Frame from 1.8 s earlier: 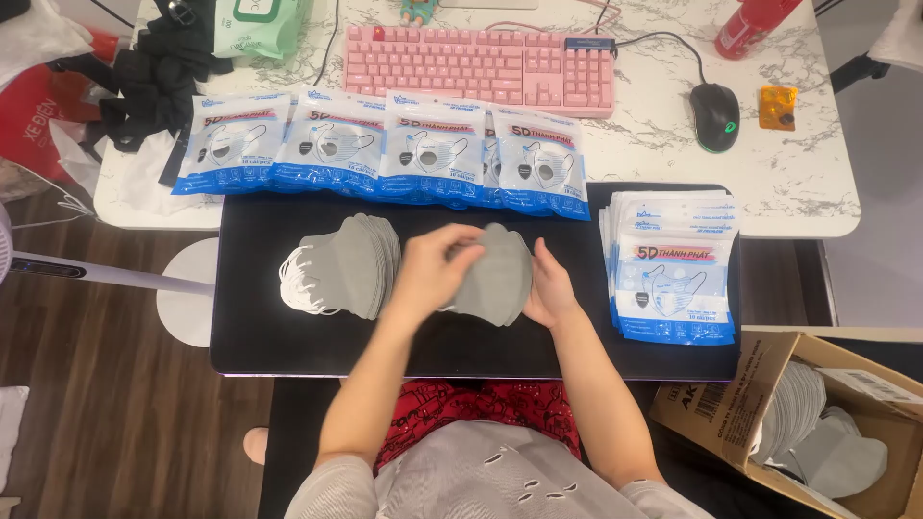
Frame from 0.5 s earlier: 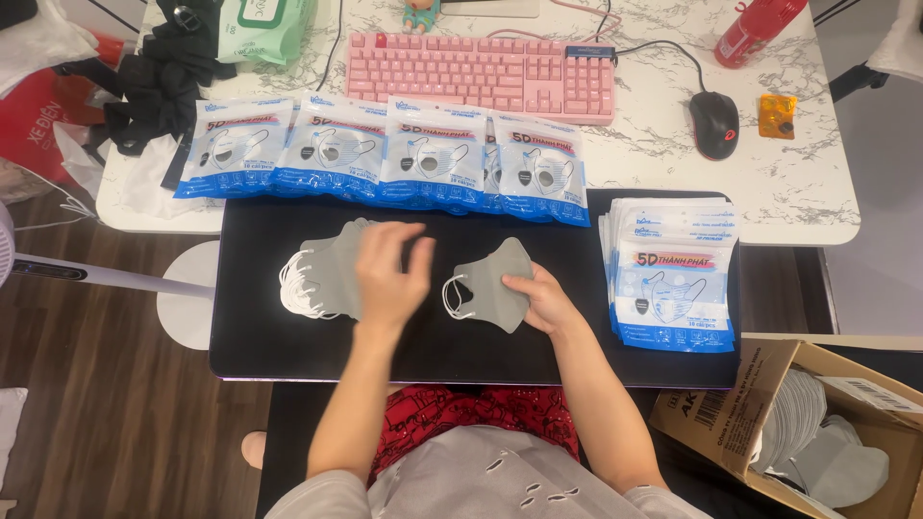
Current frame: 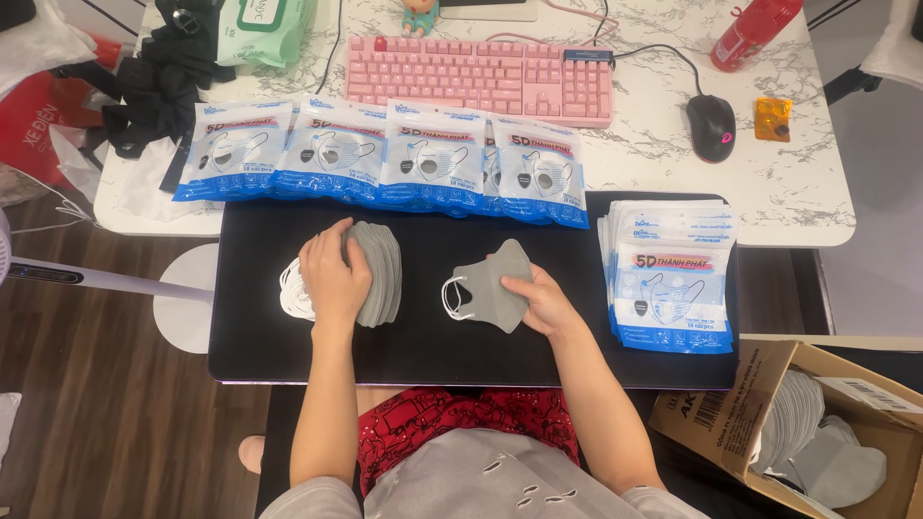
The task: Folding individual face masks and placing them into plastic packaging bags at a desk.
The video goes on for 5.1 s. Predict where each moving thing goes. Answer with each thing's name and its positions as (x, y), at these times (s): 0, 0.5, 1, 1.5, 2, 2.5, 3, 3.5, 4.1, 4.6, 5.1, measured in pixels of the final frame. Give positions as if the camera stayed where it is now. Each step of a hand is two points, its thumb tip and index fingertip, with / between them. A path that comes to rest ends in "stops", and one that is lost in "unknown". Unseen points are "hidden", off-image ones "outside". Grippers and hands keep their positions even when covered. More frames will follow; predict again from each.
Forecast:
grey face mask: (343, 271) (343, 270) (339, 270) (382, 259) (497, 286) (497, 284) hidden hidden hidden hidden hidden
grey face mask: hidden hidden hidden hidden (344, 272) (344, 272) (344, 272) (344, 272) (344, 271) (338, 268) (486, 285)
left hand: (349, 239)/(352, 224) (349, 238)/(347, 232) (337, 235)/(334, 235) (359, 240)/(370, 229) (491, 255)/(493, 247) (495, 257)/(493, 250) (408, 236)/(416, 233) (352, 243)/(346, 223) (351, 245)/(341, 233) (338, 234)/(332, 234) (484, 250)/(484, 239)

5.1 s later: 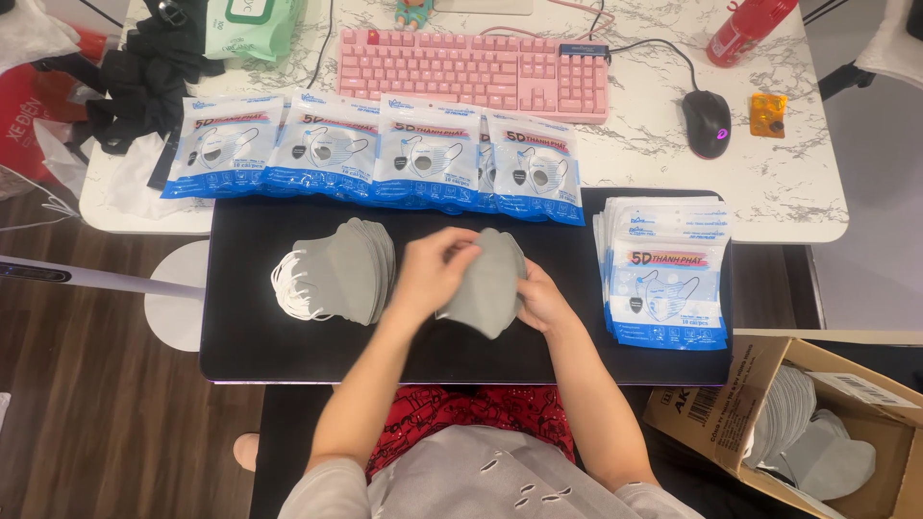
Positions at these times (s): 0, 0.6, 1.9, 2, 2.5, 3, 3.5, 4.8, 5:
grey face mask: (335, 272) (335, 272) (340, 269) (341, 269) (335, 268) (380, 272) (494, 283) hidden hidden
left hand: (477, 248)/(478, 236) (490, 249)/(490, 244) (334, 241)/(338, 230) (333, 241)/(337, 228) (330, 238)/(328, 231) (364, 237)/(364, 231) (490, 248)/(488, 243) (349, 231)/(348, 223) (340, 240)/(346, 224)
right hand: (496, 275)/(490, 261) (496, 273)/(487, 260) (494, 272)/(487, 257) (494, 272)/(486, 256) (493, 272)/(485, 256) (494, 272)/(486, 257) (514, 251)/(491, 252) (493, 275)/(487, 255) (492, 275)/(486, 255)

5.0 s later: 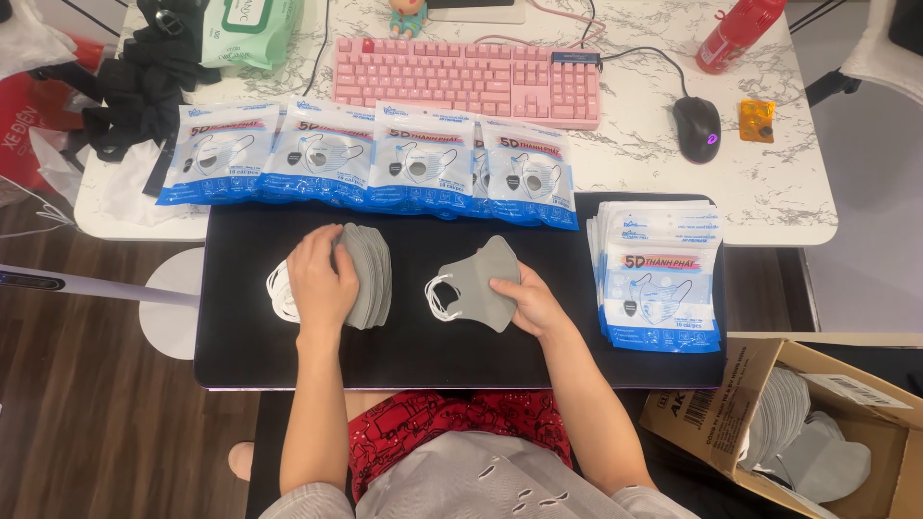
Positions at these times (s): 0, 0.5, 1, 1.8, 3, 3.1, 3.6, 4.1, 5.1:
grey face mask: (335, 275) (336, 276) (328, 276) (471, 287) hidden hidden hidden hidden hidden
grey face mask: hidden hidden hidden (328, 274) (328, 274) (330, 274) (337, 273) (334, 273) (489, 287)
left hand: (337, 245)/(342, 230) (340, 244)/(333, 236) (324, 237)/(319, 239) (468, 257)/(462, 237) (390, 230)/(385, 224) (360, 231)/(355, 224) (340, 244)/(339, 237) (338, 245)/(334, 238) (487, 260)/(485, 248)

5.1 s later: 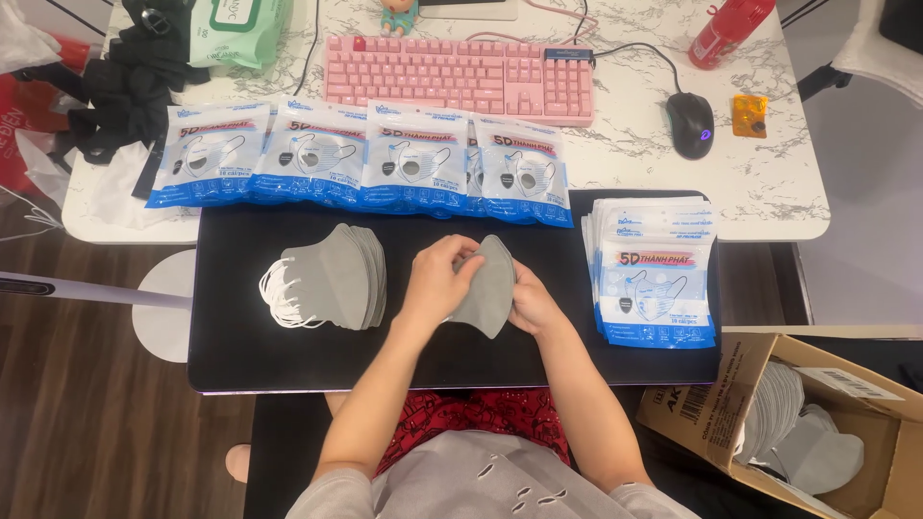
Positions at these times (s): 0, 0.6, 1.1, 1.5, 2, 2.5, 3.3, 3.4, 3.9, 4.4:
grey face mask: (326, 277) (326, 277) (326, 277) (326, 277) (328, 274) (323, 276) (485, 284) (487, 285) (487, 284) hidden
left hand: (481, 260)/(479, 248) (482, 255)/(478, 245) (421, 243)/(412, 235) (335, 247)/(328, 231) (335, 246)/(327, 233) (318, 246)/(317, 242) (475, 254)/(480, 240) (477, 255)/(480, 244) (478, 255)/(478, 241) (429, 248)/(421, 227)

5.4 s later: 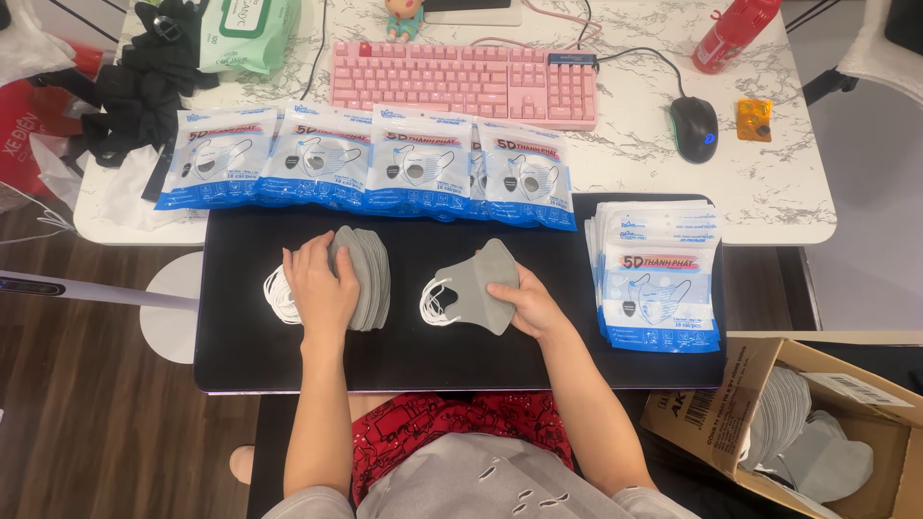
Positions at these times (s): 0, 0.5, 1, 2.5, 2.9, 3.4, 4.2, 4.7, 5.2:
grey face mask: (335, 278) (333, 277) (332, 277) (487, 287) hidden hidden hidden hidden hidden
left hand: (342, 248)/(335, 237) (335, 246)/(327, 239) (325, 243)/(318, 247) (477, 271)/(475, 251) (388, 248)/(382, 234) (333, 252)/(337, 230) (329, 249)/(327, 239) (330, 242)/(325, 236) (318, 234)/(310, 238)

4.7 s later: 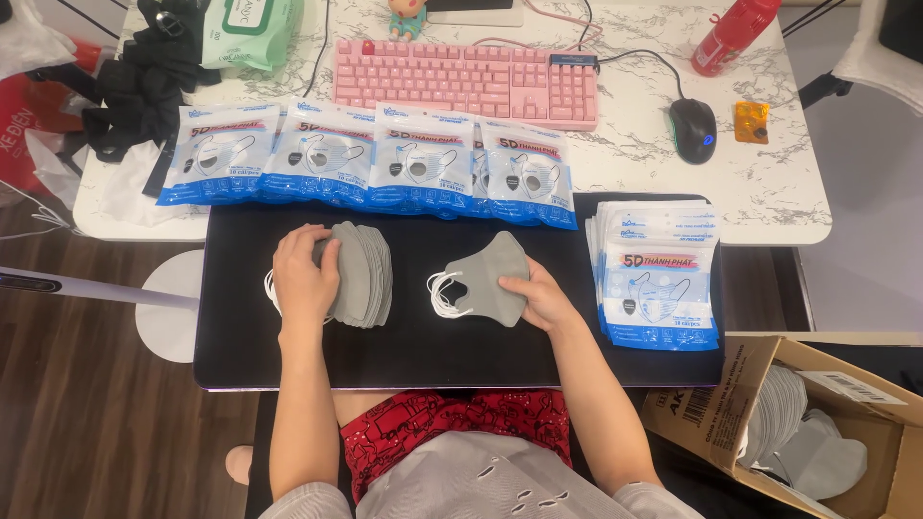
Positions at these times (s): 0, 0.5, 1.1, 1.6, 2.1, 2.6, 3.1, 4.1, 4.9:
bunch of grey face masks: (490, 278) (490, 280) (500, 280) (499, 278) (498, 279) (490, 277) (489, 279) (523, 280) (521, 312)
grey face mask: (330, 274) (326, 267) (479, 287) (501, 278) (502, 278) hidden hidden hidden hidden
blue and white plastic mask bag: (658, 281) (658, 281) (658, 281) (658, 281) (658, 281) (658, 281) (661, 277) (459, 276) (436, 283)
left hand: (334, 240)/(329, 234) (322, 232)/(314, 236) (470, 261)/(468, 243) (492, 249)/(490, 240) (492, 244)/(475, 228) (613, 269)/(592, 250) (604, 279)/(605, 263) (528, 302)/(506, 275) (466, 302)/(486, 302)
right hand: (499, 280)/(494, 256) (496, 280)/(492, 256) (497, 282)/(495, 259) (526, 250)/(499, 246) (494, 282)/(492, 260) (494, 276)/(494, 258) (497, 279)/(499, 258) (497, 293)/(499, 268) (526, 317)/(515, 312)

